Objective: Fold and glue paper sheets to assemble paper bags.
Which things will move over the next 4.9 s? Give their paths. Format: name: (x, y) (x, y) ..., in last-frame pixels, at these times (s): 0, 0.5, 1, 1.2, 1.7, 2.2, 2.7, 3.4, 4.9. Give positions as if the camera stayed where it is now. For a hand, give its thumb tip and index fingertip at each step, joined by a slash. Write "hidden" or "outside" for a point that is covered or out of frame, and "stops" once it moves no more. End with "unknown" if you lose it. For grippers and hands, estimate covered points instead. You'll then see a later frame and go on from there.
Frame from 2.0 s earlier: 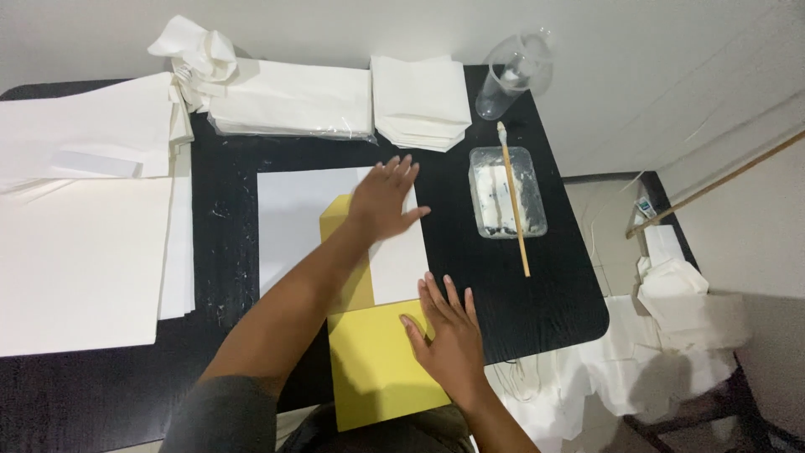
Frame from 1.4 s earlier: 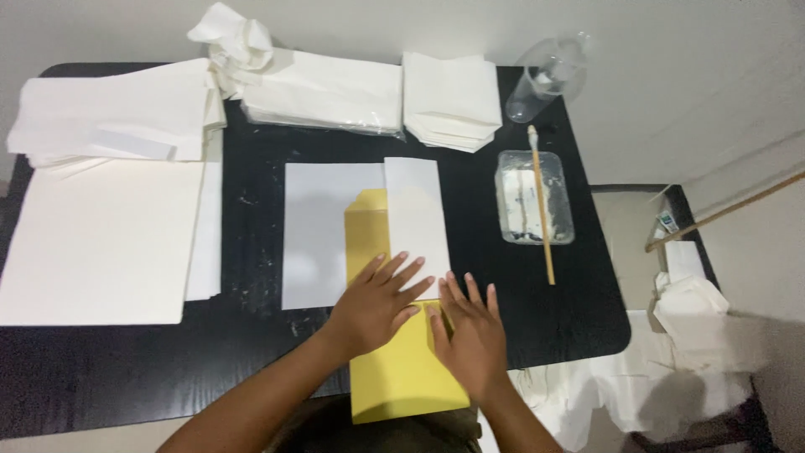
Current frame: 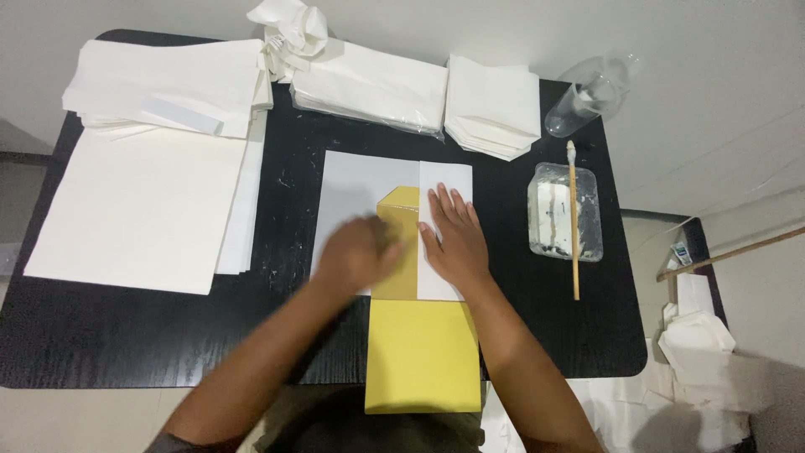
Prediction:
left hand: (403, 247)/(385, 232) (356, 184)/(342, 157) (360, 182)/(356, 172) (367, 191)/(343, 169) (356, 244)/(325, 214) (355, 249)/(336, 214) (338, 192)/(310, 169) (361, 169)/(335, 149) (405, 162)/(389, 155)

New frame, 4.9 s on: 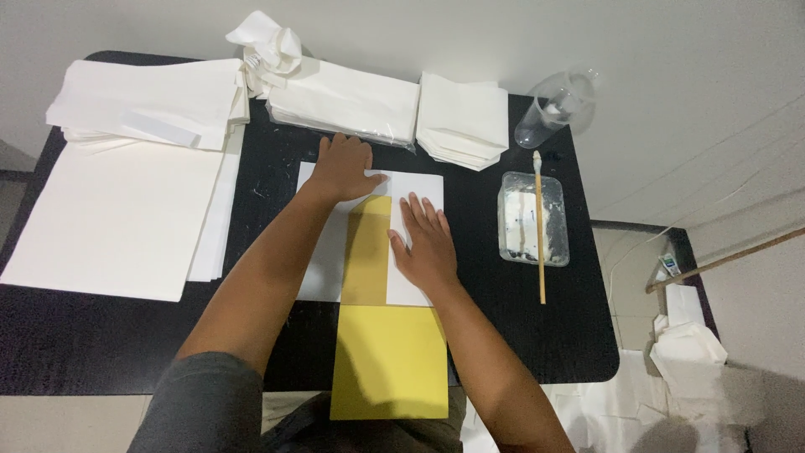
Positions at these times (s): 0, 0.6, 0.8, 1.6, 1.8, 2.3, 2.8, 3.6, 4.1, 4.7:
white paper sheet: (380, 237) (374, 234) (374, 237) (373, 235) (380, 237) (392, 236) (396, 237) (397, 237) (401, 245) (393, 249)
left hand: (382, 176)/(367, 170) (310, 181)/(301, 176) (305, 204)/(299, 197) (314, 227)/(312, 228) (316, 218)/(318, 238) (390, 222)/(383, 242) (399, 232)/(395, 243) (396, 268)/(400, 235) (393, 279)/(395, 256) (393, 284)/(393, 249)
right hand: (391, 229)/(402, 199) (391, 232)/(402, 202) (390, 233)/(403, 204) (390, 233)/(402, 202) (391, 233)/(403, 204) (400, 232)/(404, 203) (409, 233)/(406, 203) (418, 218)/(418, 198) (339, 215)/(353, 193) (407, 254)/(423, 227)

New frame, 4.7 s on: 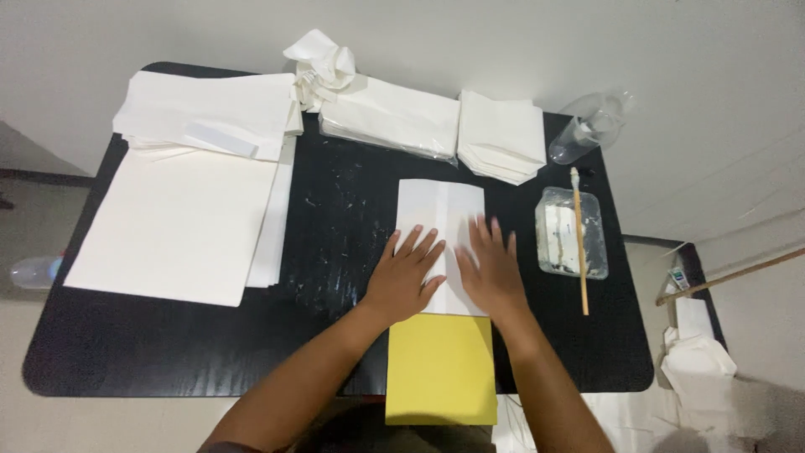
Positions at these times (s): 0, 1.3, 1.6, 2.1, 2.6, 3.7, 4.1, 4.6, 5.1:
left hand: (445, 276)/(443, 244) (435, 237)/(421, 200) (428, 313)/(412, 269) (430, 224)/(417, 192) (418, 319)/(403, 289) (463, 324)/(469, 284) (455, 306)/(433, 269) (344, 286)/(328, 282) (440, 271)/(456, 254)
right hand: (459, 248)/(471, 224) (448, 297)/(457, 261) (448, 294)/(456, 260) (450, 296)/(457, 262) (450, 292)/(454, 261) (465, 298)/(453, 267) (464, 295)/(456, 263) stops

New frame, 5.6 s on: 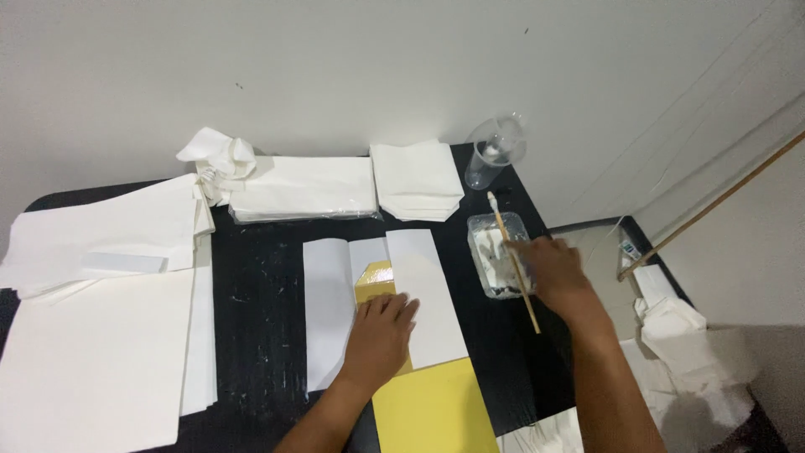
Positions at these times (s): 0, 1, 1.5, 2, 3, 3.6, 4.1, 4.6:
wooden glue brush: (514, 262) (604, 254) (594, 258) (594, 245) (583, 252) stops
left hand: (411, 325)/(415, 303) (413, 329)/(412, 302) (413, 329)/(412, 300) (418, 325)/(401, 294) stops
right hand: (544, 284)/(506, 243) (594, 232)/(578, 243) (576, 243)/(565, 236) (556, 238)/(558, 235) (548, 241)/(547, 235) stops

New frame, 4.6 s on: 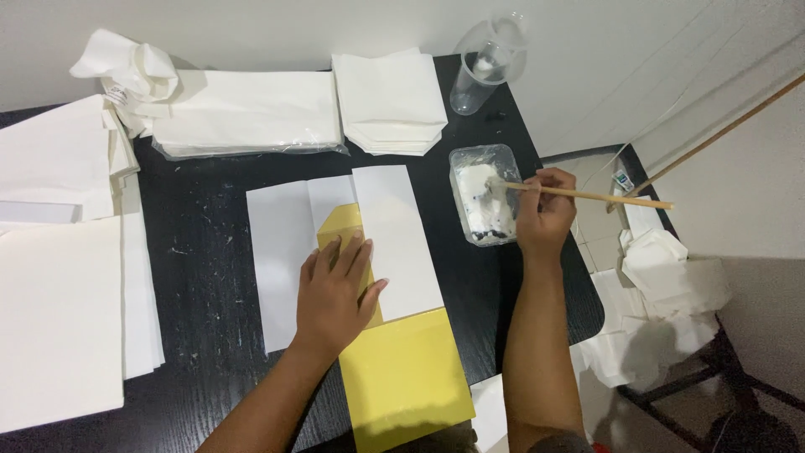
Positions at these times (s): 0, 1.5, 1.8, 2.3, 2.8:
wooden glue brush: (580, 195) (578, 185) (568, 186) (583, 194) (611, 205)
right hand: (537, 184)/(537, 174) (538, 175)/(538, 174) (533, 177)/(529, 174) (546, 179)/(542, 176) (589, 190)/(593, 188)

